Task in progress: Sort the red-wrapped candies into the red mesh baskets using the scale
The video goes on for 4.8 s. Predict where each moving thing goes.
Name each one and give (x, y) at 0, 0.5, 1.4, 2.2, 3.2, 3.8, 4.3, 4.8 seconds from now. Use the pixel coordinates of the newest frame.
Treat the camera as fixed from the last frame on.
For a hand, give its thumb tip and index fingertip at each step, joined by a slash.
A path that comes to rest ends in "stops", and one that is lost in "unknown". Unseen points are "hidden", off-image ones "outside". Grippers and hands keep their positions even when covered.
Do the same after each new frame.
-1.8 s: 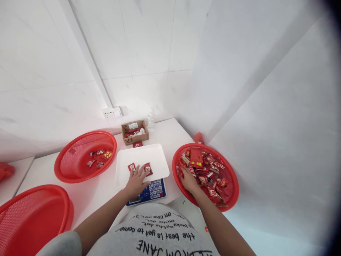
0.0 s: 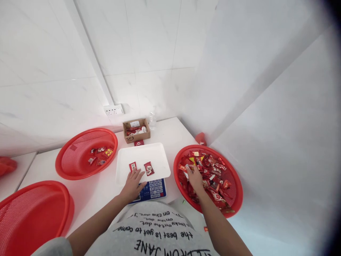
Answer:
clear and gold wrapped candy: (190, 167) (163, 172) (156, 171) (155, 167) stops
orange-red candy packet: (183, 169) (158, 176) hidden hidden (149, 175) stops
left hand: (145, 182)/(144, 173) (157, 173)/(157, 174) (155, 177)/(154, 168) (143, 164)/(142, 163) (147, 168)/(144, 157) (119, 168)/(127, 170) (123, 171)/(128, 172) (125, 172)/(129, 172)
right hand: (188, 167)/(188, 166) (162, 172)/(162, 169) (170, 180)/(167, 172) (171, 179)/(167, 173) (171, 180)/(167, 174) (171, 180)/(167, 175) (171, 179)/(167, 175) (190, 167)/(192, 160)

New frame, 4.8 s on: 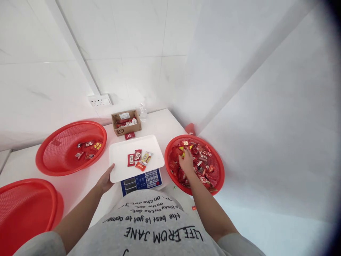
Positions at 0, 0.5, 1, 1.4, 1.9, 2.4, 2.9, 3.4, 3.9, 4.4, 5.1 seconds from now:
orange-red candy packet: hidden hidden hidden hidden hidden hidden hidden (156, 154) (152, 150) (145, 150) (145, 150)
left hand: (116, 165)/(120, 165) (114, 161)/(110, 159) (116, 163)/(111, 160) (116, 163)/(112, 159) (116, 164)/(112, 160) (116, 163)/(113, 160) (119, 161)/(115, 157) (133, 162)/(131, 156) (136, 167)/(134, 158) (137, 166)/(137, 157) (151, 166)/(150, 152)
right hand: (180, 156)/(181, 150) (174, 168)/(178, 155) (173, 172)/(179, 159) (173, 173)/(178, 161) (172, 173)/(171, 167) (172, 173)/(170, 173) (174, 171)/(175, 176) (158, 146)/(158, 149) (151, 150)/(151, 147) (150, 171)/(145, 162) (163, 168)/(162, 162)

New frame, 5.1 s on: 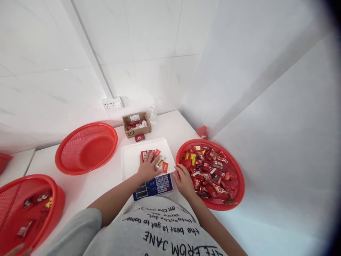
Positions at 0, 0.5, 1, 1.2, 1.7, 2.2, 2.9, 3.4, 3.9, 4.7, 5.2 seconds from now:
red candy with white label: (144, 155) (144, 155) (144, 155) (144, 155) (144, 155) (144, 155) (139, 158) (133, 175) (117, 164) (96, 150) (96, 150)
orange-red candy packet: (151, 170) (151, 170) (151, 170) (151, 170) (151, 170) (151, 170) (151, 170) (151, 170) (151, 170) (123, 154) (88, 157)
small red and cream candy: hidden hidden (143, 163) (143, 163) (144, 162) (127, 167) (98, 175) stops
red mesh basket: (86, 148) (86, 148) (89, 153) (90, 154) (91, 159) stops

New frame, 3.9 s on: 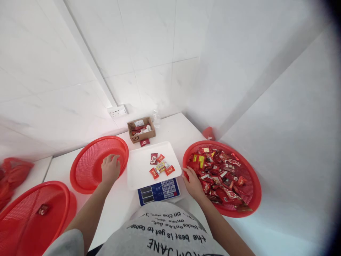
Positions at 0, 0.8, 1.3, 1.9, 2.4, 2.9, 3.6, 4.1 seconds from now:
red candy with white label: (125, 172) (101, 157) stops
clear and gold wrapped candy: (161, 166) (161, 166) (163, 167) (120, 157) (105, 172) stops
orange-red candy packet: (154, 173) (128, 159) (93, 164) stops
left hand: (120, 161)/(122, 158) (127, 163)/(130, 160) (162, 173)/(164, 165) (122, 161)/(120, 154) (156, 162)/(158, 156) (154, 154)/(156, 155) (164, 160)/(163, 155) (172, 167)/(166, 165)

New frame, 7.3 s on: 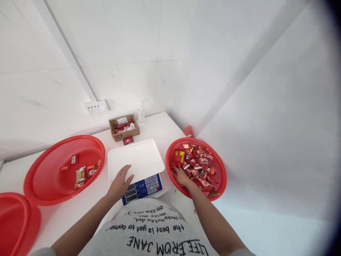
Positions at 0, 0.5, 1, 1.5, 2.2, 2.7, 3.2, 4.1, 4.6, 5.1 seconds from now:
small white candy with red logo: hidden hidden hidden hidden hidden (169, 170) (147, 174) (128, 156) stops
red and white candy packet: hidden hidden hidden hidden hidden hidden hidden hidden (187, 161) (150, 164)
left hand: (132, 175)/(131, 165) (133, 176)/(133, 167) (134, 176)/(133, 168) (134, 176)/(134, 168) (135, 177)/(135, 169) (148, 177)/(149, 172) (146, 174)/(144, 180) (141, 178)/(141, 180) (151, 175)/(151, 176) (145, 168)/(146, 165)
right hand: (173, 172)/(172, 166) (175, 175)/(176, 169) (173, 175)/(171, 169) (171, 170)/(169, 165) (173, 174)/(171, 177) (169, 171)/(167, 166) (166, 172)/(164, 167) (183, 173)/(182, 161) (184, 160)/(187, 155) (150, 168)/(151, 160)

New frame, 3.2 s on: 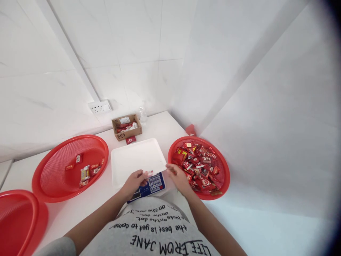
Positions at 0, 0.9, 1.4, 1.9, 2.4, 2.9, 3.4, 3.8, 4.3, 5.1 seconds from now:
small white candy with red logo: (149, 173) (130, 154) stops
dark red candy packet: hidden hidden hidden (149, 170) (131, 165) (131, 165) (133, 162) stops
red candy packet with gold edges: hidden hidden hidden (153, 172) (144, 168) (142, 171) (141, 170) stops
red and white candy packet: hidden hidden (189, 159) (153, 162) (154, 162) (151, 163) (147, 161) stops
left hand: (148, 172)/(147, 179) (143, 176)/(143, 178) (153, 173)/(153, 174) (148, 166)/(148, 163) (131, 169)/(128, 163) (141, 179)/(144, 172) (140, 175)/(141, 167) (136, 173)/(136, 165) (138, 173)/(139, 166) (138, 173)/(140, 167)
right hand: (168, 170)/(166, 166) (186, 171)/(184, 160) (187, 159)/(189, 154) (153, 167)/(153, 158) (152, 165)/(152, 156) (153, 165)/(151, 157) (151, 171)/(145, 166) (179, 162)/(181, 153) (183, 173)/(178, 161) (184, 164)/(181, 162)

